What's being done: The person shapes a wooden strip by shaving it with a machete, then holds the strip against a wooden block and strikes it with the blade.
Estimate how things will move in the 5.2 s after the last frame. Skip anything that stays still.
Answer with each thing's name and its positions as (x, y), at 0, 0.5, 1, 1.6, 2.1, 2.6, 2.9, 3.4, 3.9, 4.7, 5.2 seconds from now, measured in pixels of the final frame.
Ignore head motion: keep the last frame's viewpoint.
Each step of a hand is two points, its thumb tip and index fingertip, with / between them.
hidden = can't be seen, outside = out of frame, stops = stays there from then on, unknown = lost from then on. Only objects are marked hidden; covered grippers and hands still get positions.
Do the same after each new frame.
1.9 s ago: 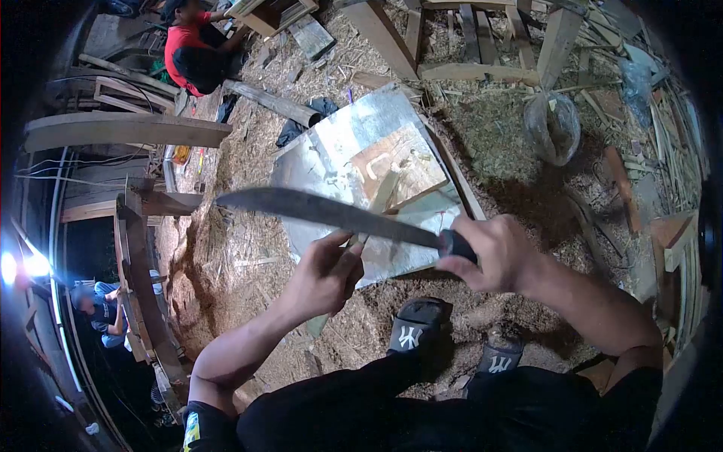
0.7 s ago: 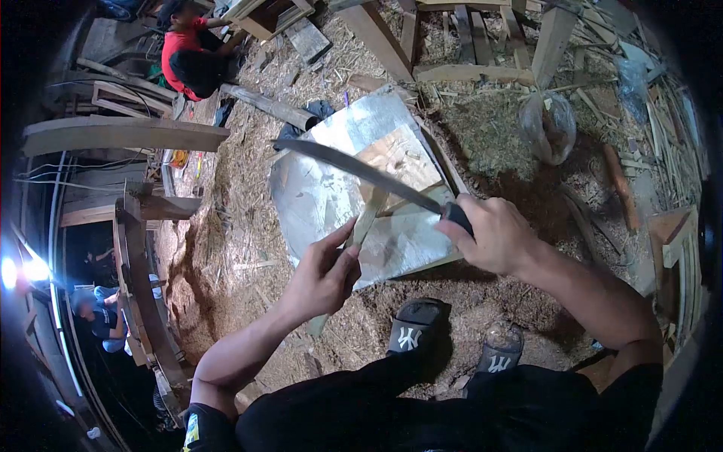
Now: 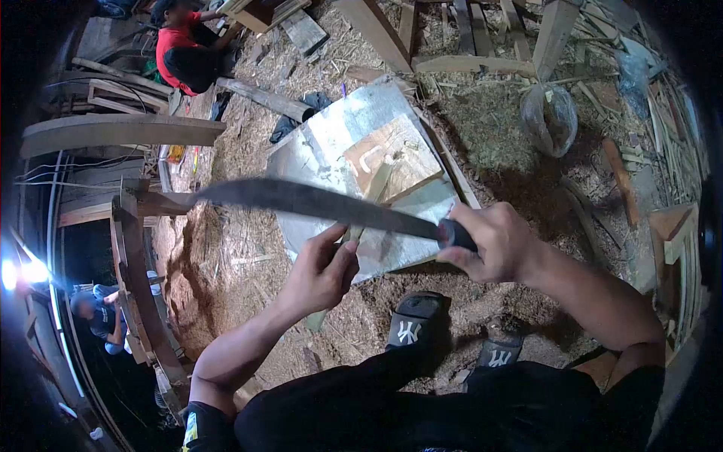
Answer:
machete with black handle: (345, 208) (368, 175) (371, 179) (379, 172) (389, 177) (537, 134) (559, 171) (584, 224) stops
thin wooden strip: (352, 237) (353, 234) (351, 240) (350, 240) (349, 243) (346, 218) (381, 189) (432, 175) (531, 186) (604, 202) (601, 198)
left hand: (356, 241)/(358, 221) (359, 243)/(357, 214) (358, 244)/(355, 221) (360, 239)/(358, 213) (354, 247)/(354, 223) (346, 216)/(363, 214) (376, 180)/(387, 174) (424, 166)/(432, 163) (492, 138)/(502, 144) (579, 159)/(572, 160) (586, 163)/(573, 162)
right hand: (441, 251)/(459, 232) (436, 220)/(458, 211) (434, 228)/(458, 217) (438, 215)/(466, 206) (452, 220)/(481, 214) (558, 182)/(567, 186) (586, 214)/(590, 201) (532, 216)/(508, 222) (576, 218)/(563, 210) (633, 246)/(631, 240) (626, 241)/(625, 238)

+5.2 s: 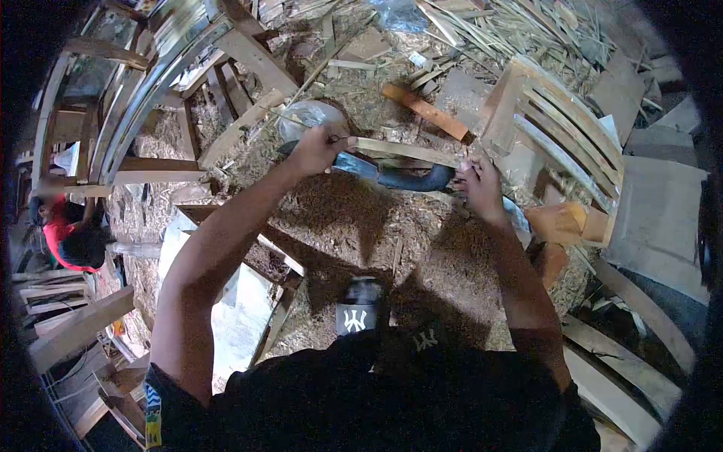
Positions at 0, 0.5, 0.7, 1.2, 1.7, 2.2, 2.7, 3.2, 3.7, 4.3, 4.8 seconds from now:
thin wooden strip: (401, 150) (382, 191) (382, 192) (400, 190) (396, 204) (411, 186) (419, 190) (410, 200) hidden hidden hidden
bunch of thin wooden strips: hidden (418, 179) (418, 179) (418, 179) (418, 179) (418, 179) (430, 180) (418, 188) (413, 198) (422, 187) (425, 180)
left hand: (355, 138)/(348, 147) (335, 180)/(326, 179) (333, 184)/(329, 180) (365, 172)/(359, 159) (361, 170)/(360, 158) (380, 141)/(382, 132) (413, 154)/(416, 130) (394, 182)/(404, 140) (382, 192)/(399, 166) (392, 175)/(386, 171) (376, 157)/(378, 153)
right hand: (464, 160)/(465, 157) (447, 198)/(443, 199) (444, 205)/(444, 208) (455, 223)/(459, 212) (437, 250)/(446, 241) (442, 229)/(455, 215) (438, 227)/(452, 212) (440, 233)/(447, 213) (449, 231)/(451, 213) (462, 207)/(462, 192) (468, 200)/(467, 193)

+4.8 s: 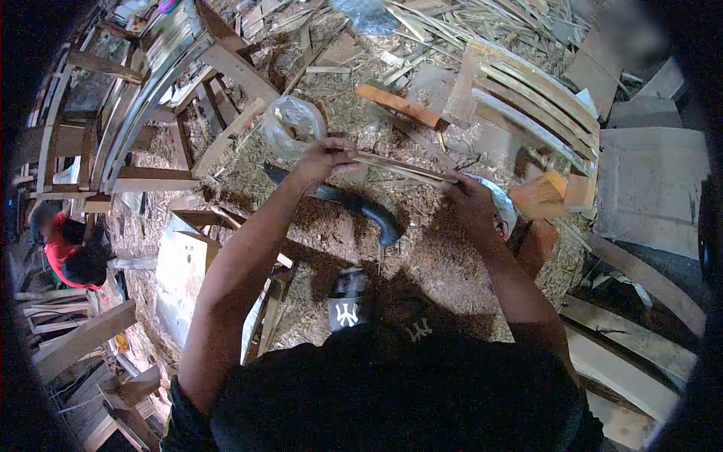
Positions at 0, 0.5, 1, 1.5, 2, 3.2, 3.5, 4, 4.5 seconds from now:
bunch of thin wooden strips: (402, 168) (404, 168) (398, 164) (398, 164) (400, 167) (394, 162) (395, 163) (383, 161) (383, 162)
left hand: (352, 150)/(355, 147) (354, 152)/(356, 145) (351, 151)/(353, 141) (343, 142)/(346, 136) (339, 144)/(342, 137) (337, 141)/(342, 126) (336, 141)/(343, 124) (332, 139)/(338, 123) (339, 144)/(341, 136)
right hand: (445, 182)/(445, 177) (459, 174)/(454, 174) (448, 179)/(449, 173) (446, 182)/(448, 173) (440, 186)/(441, 175) (425, 189)/(431, 163) (429, 184)/(434, 172) (428, 183)/(425, 172) (426, 185)/(431, 168)

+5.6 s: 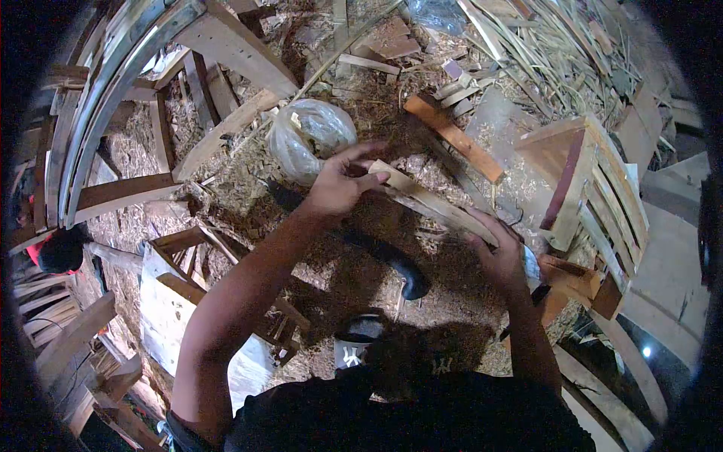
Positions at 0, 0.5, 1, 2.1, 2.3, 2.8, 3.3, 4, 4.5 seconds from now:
thin wooden strip: hidden hidden hidden (453, 77) (440, 72) (433, 83) (439, 207) (438, 209) (444, 215)
bunch of thin wooden strips: (432, 203) (439, 204) (440, 203) (433, 202) (432, 202) (435, 203) (437, 205) (442, 189) (442, 189)
left hand: (386, 168)/(384, 156) (386, 182)/(389, 169) (389, 175)/(389, 171) (430, 88)/(422, 85) (405, 74)/(399, 69) (370, 71)/(371, 70) (374, 167)/(376, 164) (381, 175)/(383, 167) (396, 178)/(394, 170)
right hand: (471, 233)/(474, 207) (481, 231)/(487, 207) (499, 222)/(502, 208) (498, 226)/(501, 213) (496, 226)/(497, 214) (504, 223)/(502, 211) (496, 231)/(493, 220) (485, 237)/(491, 229) (488, 239)/(489, 230)

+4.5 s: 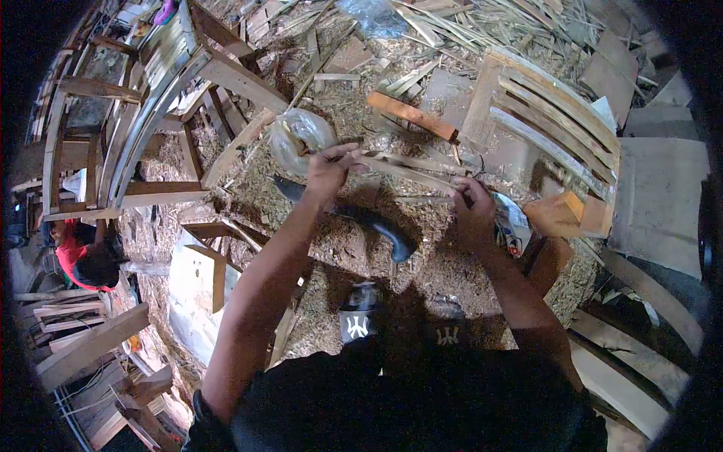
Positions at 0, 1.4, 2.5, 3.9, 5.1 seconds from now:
machete with black handle: (352, 212) (352, 212) (352, 212) (335, 214) (197, 314)
thin wooden strip: (407, 173) (150, 345) (159, 356) (170, 369) (167, 371)
square wooden block: (203, 278) (203, 278) (197, 304) (194, 313) (194, 313)
left hand: (359, 149)/(360, 146) (120, 359)/(125, 356) (135, 366)/(136, 366) (151, 396)/(172, 388) (148, 393)/(170, 388)
right hand: (453, 188)/(455, 182) (370, 211)/(378, 206) (216, 296)/(208, 280) (370, 238)/(368, 209) (220, 358)/(245, 353)

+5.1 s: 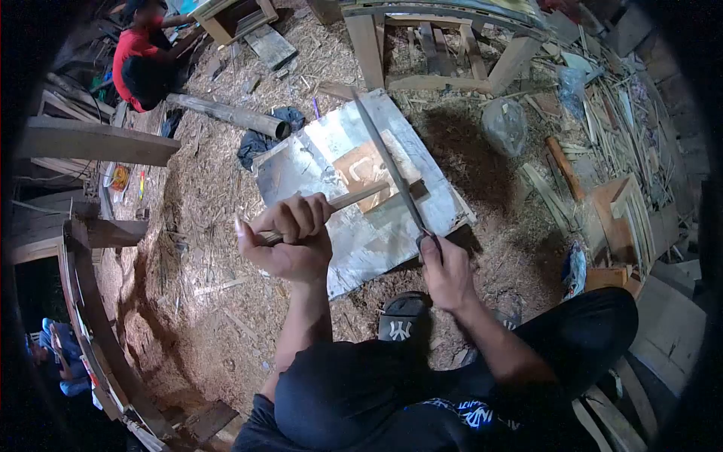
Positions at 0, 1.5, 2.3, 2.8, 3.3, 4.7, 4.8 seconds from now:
machete with black handle: (395, 175) (401, 147) (394, 172) (407, 141) (416, 122) (394, 175) (389, 180)
thin wooden strip: (325, 208) (331, 204) (342, 202) (338, 203) (338, 203) (325, 200) (324, 200)
left hand: (227, 222)/(288, 238) (233, 211)/(293, 230) (240, 205)/(299, 229) (243, 213)/(300, 233) (243, 208)/(299, 231) (236, 200)/(272, 224) (237, 200)/(273, 223)
right hand: (422, 237)/(422, 249) (425, 242)/(428, 247) (420, 242)/(425, 250) (434, 252)/(435, 253) (433, 254)/(431, 257) (421, 237)/(423, 254) (416, 240)/(419, 258)

